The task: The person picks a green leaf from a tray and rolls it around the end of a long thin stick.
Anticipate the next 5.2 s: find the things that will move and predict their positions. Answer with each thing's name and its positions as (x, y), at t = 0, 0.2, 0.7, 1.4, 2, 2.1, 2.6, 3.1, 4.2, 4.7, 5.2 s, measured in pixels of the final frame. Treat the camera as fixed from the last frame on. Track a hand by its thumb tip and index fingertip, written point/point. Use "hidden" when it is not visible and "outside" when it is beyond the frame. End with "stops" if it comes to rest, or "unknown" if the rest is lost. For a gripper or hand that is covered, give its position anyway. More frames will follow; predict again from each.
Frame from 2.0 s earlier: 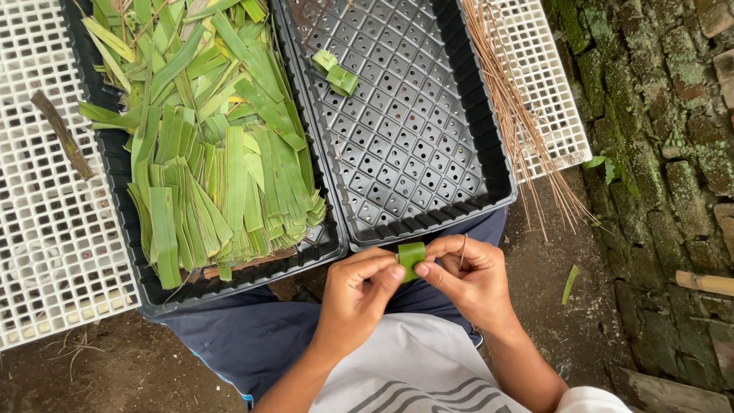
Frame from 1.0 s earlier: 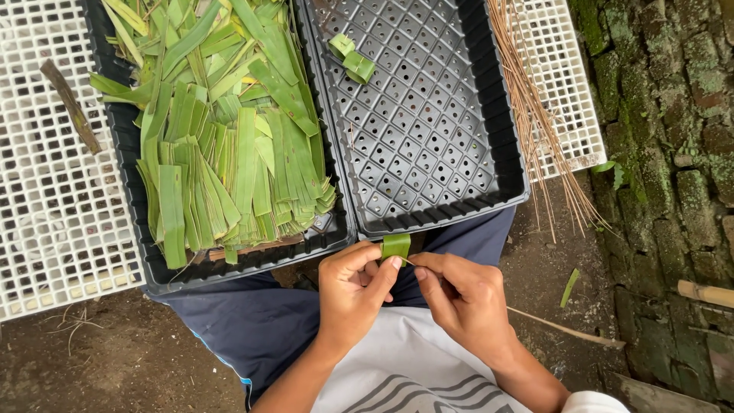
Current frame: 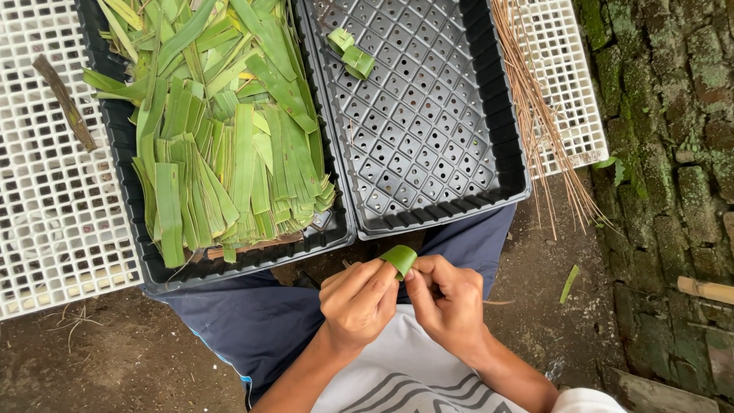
green leaf strip rolled into a loop: (399, 259) (396, 260) (394, 255) (388, 244) (385, 257) (385, 258) (389, 264) (389, 263) (384, 253) stops
long thin stick: (485, 302) (485, 301) (484, 297) (483, 293) (481, 274) (475, 275) (478, 279) (477, 280) (507, 260) (477, 272) (469, 300)
left hand: (388, 263)/(394, 267) (385, 264)/(394, 264) (387, 261)/(389, 261) (367, 249)/(379, 262) (377, 267)/(387, 256) (378, 269)/(385, 262) (378, 273)/(386, 273) (379, 270)/(386, 272) (375, 265)/(374, 268) (370, 258)/(376, 257) (373, 255)/(378, 251)
right hand: (410, 271)/(410, 277) (406, 268)/(409, 279) (404, 265)/(404, 272) (395, 253)/(391, 254) (397, 261)/(395, 273) (396, 263)/(396, 276) (397, 267)/(400, 285) (398, 261)/(402, 285) (390, 259)/(394, 266) (394, 248)/(397, 270) (394, 250)/(394, 260)

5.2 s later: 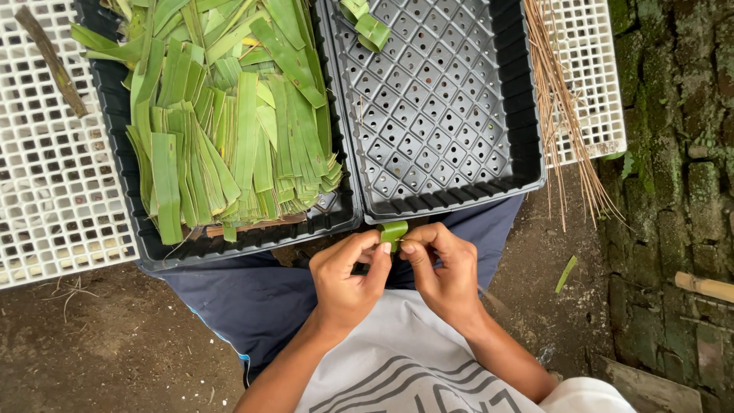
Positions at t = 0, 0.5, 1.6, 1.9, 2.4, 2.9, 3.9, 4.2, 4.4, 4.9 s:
green leaf strip rolled into a loop: (393, 234) (392, 236) (397, 216) (384, 98) (346, 27) stops
long thin stick: (482, 293) hidden (486, 301) (486, 310) (516, 305) (417, 210) (459, 274) (458, 269) (458, 270) (447, 272)
pale green leaf strip: hidden hidden hidden hidden hidden (191, 110) (404, 264) (403, 252) (307, 196) (142, 121)
left hand: (383, 241)/(388, 238) (386, 250)/(392, 245) (390, 228)/(394, 226) (384, 136)/(380, 98) (264, 134)/(243, 125) (222, 116)/(214, 128) (401, 226)/(410, 212) (399, 222)/(409, 207) (310, 168)/(315, 195) (325, 146)/(287, 123)
right hand: (405, 237)/(404, 247) (400, 244)/(402, 237) (431, 236)/(422, 227) (444, 220)/(430, 209) (418, 223)/(404, 217) (421, 222)/(403, 212) (417, 267)/(412, 263) (414, 258)/(424, 275) (422, 258)/(421, 222) (408, 264)/(405, 250)

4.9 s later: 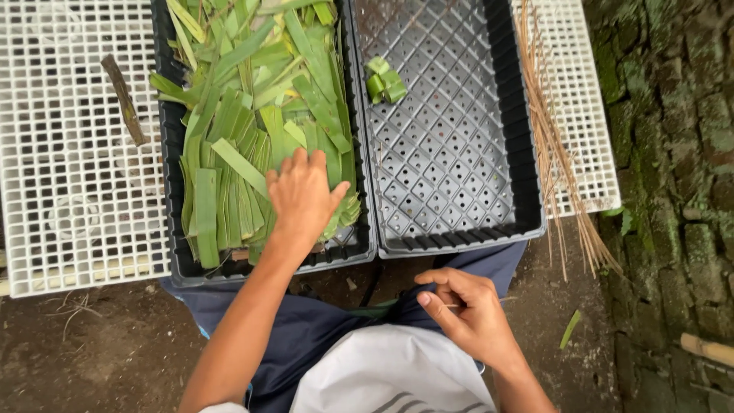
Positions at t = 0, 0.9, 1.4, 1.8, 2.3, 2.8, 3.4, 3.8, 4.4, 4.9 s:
long thin stick: (456, 305) (448, 289) (454, 294) (449, 293) (447, 294) (444, 294) (445, 294) (455, 289) (449, 304) (452, 280)
green leaf strip: hidden hidden hidden hidden hidden hidden hidden (395, 270) (405, 276) (414, 278)
grey-green leaf strip: hidden hidden hidden hidden (288, 171) (284, 168) (300, 158) stops
left hand: (348, 185)/(317, 163) (314, 181)/(292, 169) (297, 171)/(295, 177) (282, 171)/(284, 166) (266, 168)/(275, 163) (261, 166)/(271, 164) (251, 165)/(259, 157) (372, 237)/(386, 247) (393, 252)/(397, 246) (401, 268)/(411, 266)
right hand: (421, 295)/(418, 282) (416, 289)/(413, 280) (421, 294)/(417, 285) (417, 296)/(412, 287) (415, 298)/(411, 288) (413, 299)/(408, 289) (413, 300)/(408, 290) (444, 299)/(409, 269) (433, 309)/(409, 291) (422, 282)/(426, 305)

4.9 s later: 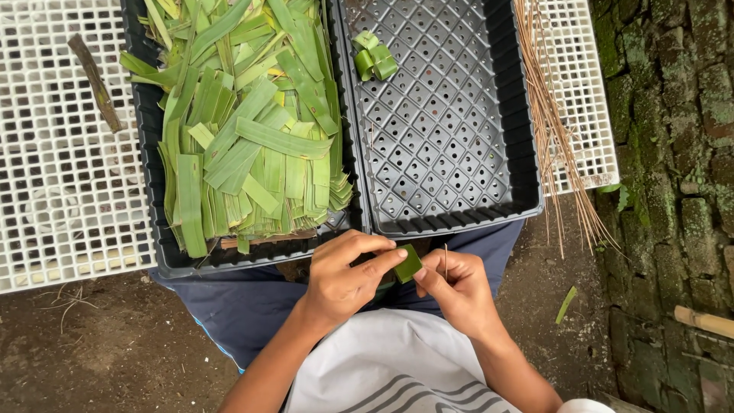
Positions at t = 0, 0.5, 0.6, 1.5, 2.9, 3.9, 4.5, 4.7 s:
long thin stick: (446, 264) (438, 258) (437, 258) (444, 253) (448, 259) (496, 308) (542, 256) (578, 248)
green leaf strip: (407, 263) (402, 259) (403, 265) (409, 243) (405, 250) (383, 235) (413, 152) (397, 98)
left hand: (392, 253)/(403, 251) (389, 246)/(402, 249) (386, 248)/(407, 257) (406, 265)/(402, 256) (414, 271)/(415, 248) (388, 248)/(393, 243) (418, 164)/(418, 182) (399, 109)/(400, 101)
right hand: (415, 267)/(420, 289) (412, 263)/(422, 284) (411, 265)/(418, 286) (412, 258)/(411, 270) (410, 263)/(414, 273) (416, 257)/(404, 255) (443, 182)/(437, 179) (441, 124)/(432, 120)

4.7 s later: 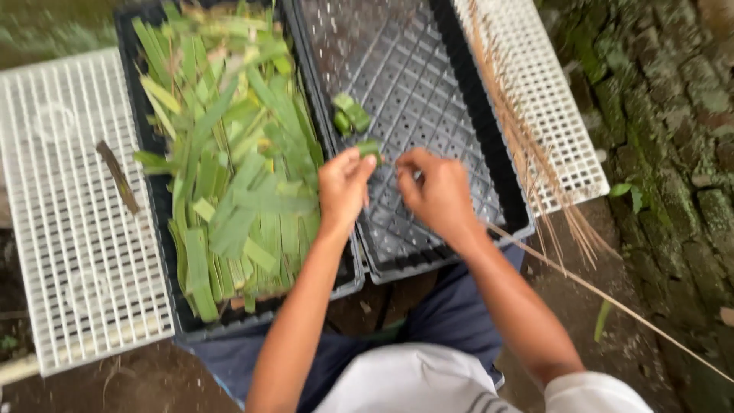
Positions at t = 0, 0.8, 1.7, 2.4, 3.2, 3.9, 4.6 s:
long thin stick: (556, 267) (521, 241) (527, 239) (514, 234) (513, 230) (517, 227) (504, 244)
green leaf strip: (368, 150) (375, 159) (391, 171) (399, 185) (400, 193) stops
left hand: (371, 160)/(372, 152) (380, 170)/(382, 162) (386, 176)/(394, 182) (392, 191)/(400, 183) (395, 198)/(402, 199) stops
right hand: (408, 169)/(400, 166) (396, 173)/(390, 172) (408, 181)/(402, 180) (414, 192)/(410, 197) (409, 196)/(406, 205) (407, 194)/(405, 208) (409, 208)/(411, 205)

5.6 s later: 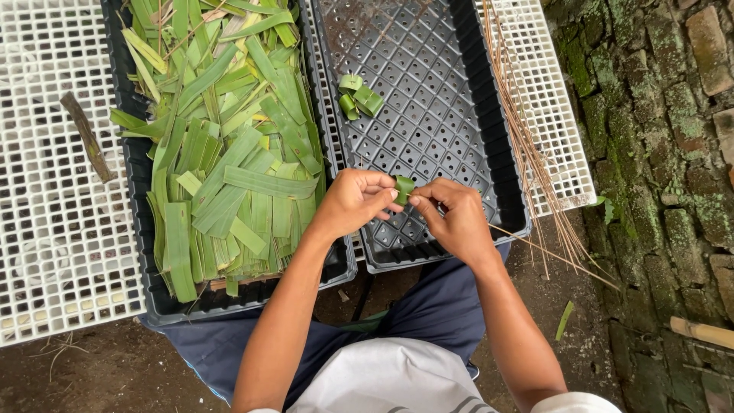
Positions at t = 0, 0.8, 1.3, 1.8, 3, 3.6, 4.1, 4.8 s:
long thin stick: (516, 237) (521, 231) (533, 249) (508, 279) (505, 284) (515, 261) (519, 276) (525, 297)
green leaf strip: (404, 188) (404, 180) (408, 183) (410, 180) (403, 177) (401, 176) (385, 165) (385, 146)
left hand: (394, 197)/(403, 195) (403, 189)/(401, 194) (400, 189)/(404, 191) (401, 189)/(408, 188) (397, 183)/(403, 186) (395, 185)/(402, 186) (377, 173)/(388, 172) (382, 159)/(386, 148)
right hand: (413, 193)/(407, 197) (414, 193)/(413, 195) (420, 189)/(417, 195) (428, 191)/(418, 202) (417, 195)/(417, 192) (423, 187)/(425, 193) (444, 186)/(436, 201) (436, 208)/(427, 221)

